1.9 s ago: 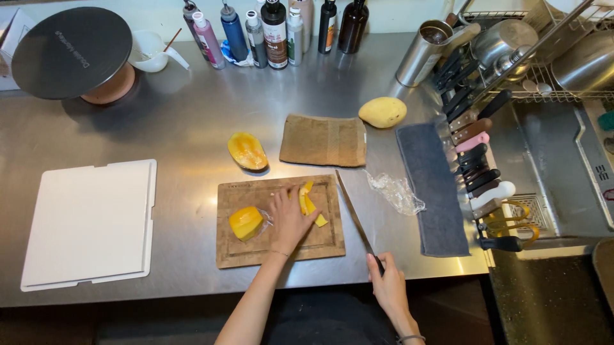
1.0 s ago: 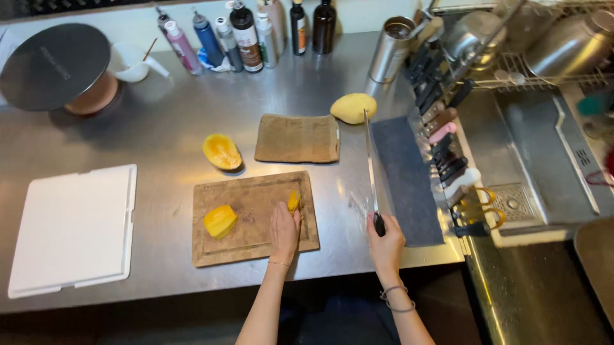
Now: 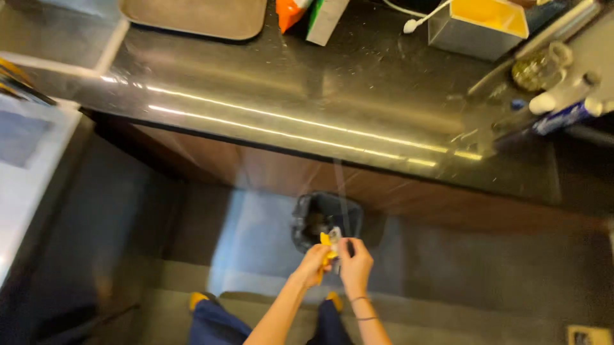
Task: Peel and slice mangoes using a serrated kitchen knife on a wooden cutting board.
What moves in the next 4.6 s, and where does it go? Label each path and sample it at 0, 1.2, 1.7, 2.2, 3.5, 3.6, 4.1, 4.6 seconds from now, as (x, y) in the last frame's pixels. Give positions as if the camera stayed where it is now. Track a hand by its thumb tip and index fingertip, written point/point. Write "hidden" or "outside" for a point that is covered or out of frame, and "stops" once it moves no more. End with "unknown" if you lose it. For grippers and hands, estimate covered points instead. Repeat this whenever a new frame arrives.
serrated knife with black handle: (343, 211) (361, 118) (294, 151) (151, 169) outside outside outside outside
bunch of mango peel scraps: (328, 247) (318, 217) hidden hidden hidden hidden hidden hidden
crumpled clear plastic wrap: (335, 240) (323, 224) (323, 224) hidden hidden hidden hidden hidden
left hand: (331, 246)/(332, 249) (291, 223)/(300, 224) (274, 310)/(275, 296) (195, 337)/(196, 323) outside outside outside outside
right hand: (343, 239)/(347, 239) (384, 162)/(377, 154) (325, 190)/(317, 183) (201, 204)/(194, 196) outside outside outside outside

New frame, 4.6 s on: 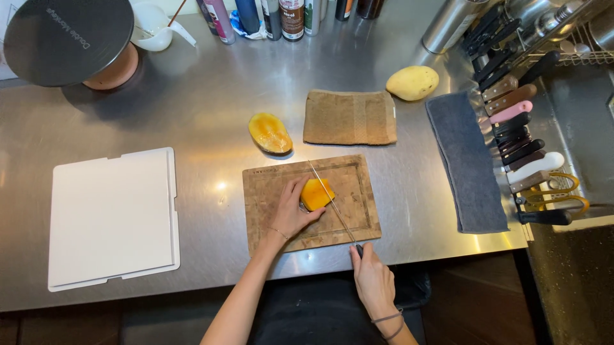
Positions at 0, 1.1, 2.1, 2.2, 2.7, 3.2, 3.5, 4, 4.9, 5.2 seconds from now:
serrated knife with black handle: (337, 211) (353, 205) (326, 216) (326, 216) (327, 219) (316, 202) (320, 210) (315, 213) (315, 209) (312, 215)
peeled mango chunk: (317, 194) (317, 197) (305, 198) (304, 198) (304, 198) (304, 199) (301, 196) stops
left hand: (322, 210)/(307, 176) (325, 207)/(316, 200) (310, 216)/(304, 192) (309, 216)/(307, 193) (309, 215)/(309, 191) (309, 215)/(308, 190) (305, 211)/(299, 188) (301, 212)/(297, 189) (300, 214)/(292, 192) (297, 213)/(292, 192)
right hand: (351, 250)/(365, 257) (359, 245)/(365, 241) (343, 257)/(356, 264) (343, 257)/(356, 264) (343, 260)/(356, 268) (332, 242)/(344, 249) (334, 247)/(347, 251) (331, 253)/(346, 260) (330, 251)/(345, 257) (329, 256)/(344, 265)

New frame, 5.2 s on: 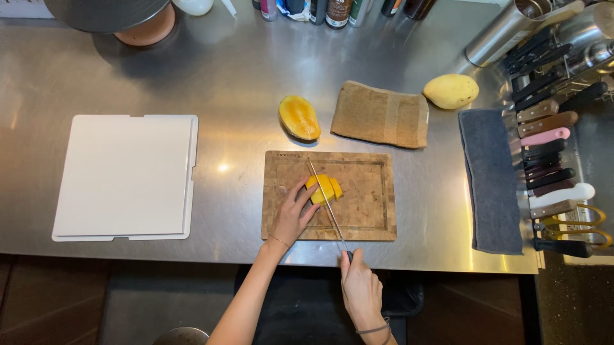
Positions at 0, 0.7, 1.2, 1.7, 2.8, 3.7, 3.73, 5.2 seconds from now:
serrated knife with black handle: (330, 210) (323, 201) (325, 208) (325, 209) (389, 203) (381, 174) (382, 173) (384, 192)
peeled mango chunk: (323, 188) (322, 188) (326, 188) (326, 189) (344, 190) (362, 192) stops
cut mango half with skin: (299, 118) (299, 118) (299, 118) (299, 118) (299, 118) (301, 113) (301, 112) (387, 254)
left hand: (317, 206)/(316, 184) (317, 207)/(313, 186) (316, 206)/(310, 187) (316, 206)/(311, 186) (340, 182)/(340, 175) (318, 122)/(288, 91) (317, 121)/(289, 91) (341, 204)/(356, 205)
right hand: (342, 254)/(356, 265) (336, 241)/(350, 243) (337, 254)/(351, 263) (338, 253)/(352, 264) (391, 248)/(383, 262) (382, 214)/(397, 210) (381, 213)/(397, 209) (419, 255)/(405, 231)

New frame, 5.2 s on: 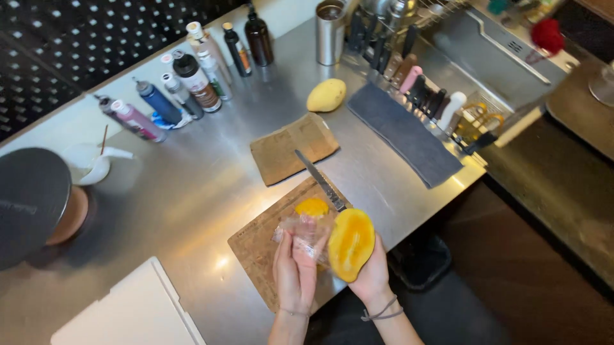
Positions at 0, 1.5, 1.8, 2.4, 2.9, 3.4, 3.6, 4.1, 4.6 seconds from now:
serrated knife with black handle: (327, 189) (327, 189) (327, 189) (327, 189) (340, 183) (280, 254) (280, 244) (259, 241) (263, 220)
cut mango half with skin: (351, 244) (565, 249) (581, 255) (408, 297) (267, 260) (264, 227) (254, 224) (235, 222) (224, 217)
clear plastic wrap piece: (302, 238) (434, 277) hidden hidden hidden hidden hidden hidden hidden
left hand: (286, 235)/(297, 228) (432, 252)/(419, 253) (423, 244)/(416, 243) (381, 253)/(414, 258) (234, 258)/(266, 241) (231, 229)/(252, 209) (222, 230)/(242, 208) (203, 229)/(217, 205) (191, 221)/(203, 193)
right hand: (371, 228)/(349, 218) (604, 245)/(572, 227) outside/(586, 232) (436, 329)/(417, 287) (364, 209)/(369, 188) (311, 248)/(296, 221) (308, 244)/(294, 214) (285, 244)/(269, 215) (279, 226)/(265, 195)

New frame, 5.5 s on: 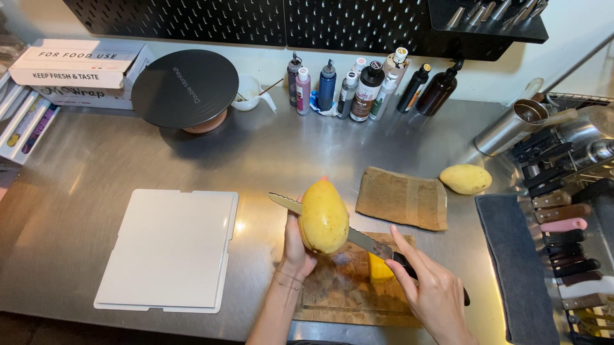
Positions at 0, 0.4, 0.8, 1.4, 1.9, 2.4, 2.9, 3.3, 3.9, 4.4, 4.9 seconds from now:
serrated knife with black handle: (365, 242) (369, 235) (374, 244) (377, 236) (377, 235) (347, 241) (451, 261) outside outside outside outside
cut mango half with skin: (324, 217) (343, 217) (322, 214) (330, 221) (340, 249) (300, 257) outside outside outside outside outside
left hand: (298, 199)/(325, 182) (310, 198)/(338, 180) (292, 195)/(322, 181) (307, 200)/(339, 184) (300, 248)/(365, 235) (257, 266)/(335, 266) outside outside outside outside outside
right hand: (390, 264)/(396, 228) (375, 251)/(386, 216) (394, 266)/(404, 232) (394, 259)/(404, 224) (402, 259)/(423, 223) (366, 268)/(396, 239) (449, 338)/(517, 340) outside outside outside outside

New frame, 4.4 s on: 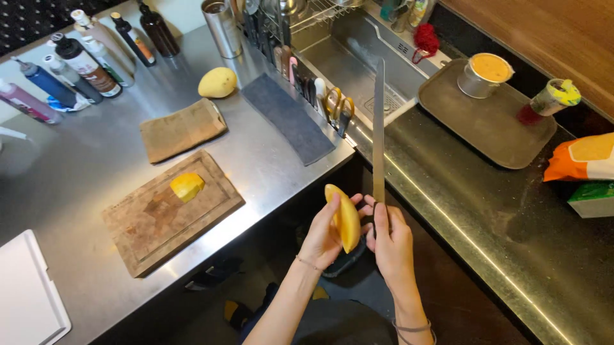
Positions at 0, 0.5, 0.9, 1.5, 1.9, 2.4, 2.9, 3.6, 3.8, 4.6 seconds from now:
serrated knife with black handle: (379, 163) (272, 237) (280, 236) (283, 225) (284, 228) (289, 227) (291, 218) (305, 205) (308, 208) (320, 214)
cut mango half with skin: (343, 218) (310, 205) (320, 206) (325, 206) (324, 210) (326, 215) (327, 228) (343, 248) (340, 254) (328, 272)
strip of mango peel: hidden hidden hidden hidden hidden (339, 233) (343, 234) (357, 252) (359, 255) (352, 259)
left hand: (331, 195)/(355, 199) (287, 178)/(307, 185) (294, 179)/(318, 190) (299, 180)/(319, 189) (300, 183)/(321, 189) (309, 187)/(326, 194) (293, 191)/(337, 202) (332, 201)/(350, 215) (340, 205)/(360, 221) (339, 235)/(349, 245)
right hand: (378, 207)/(368, 199) (319, 256)/(318, 225) (328, 257)/(328, 231) (335, 255)/(338, 230) (339, 258)/(341, 227) (345, 255)/(345, 223) (351, 248)/(349, 214) (361, 240)/(356, 204) (367, 240)/(359, 201) (357, 239)/(357, 223)

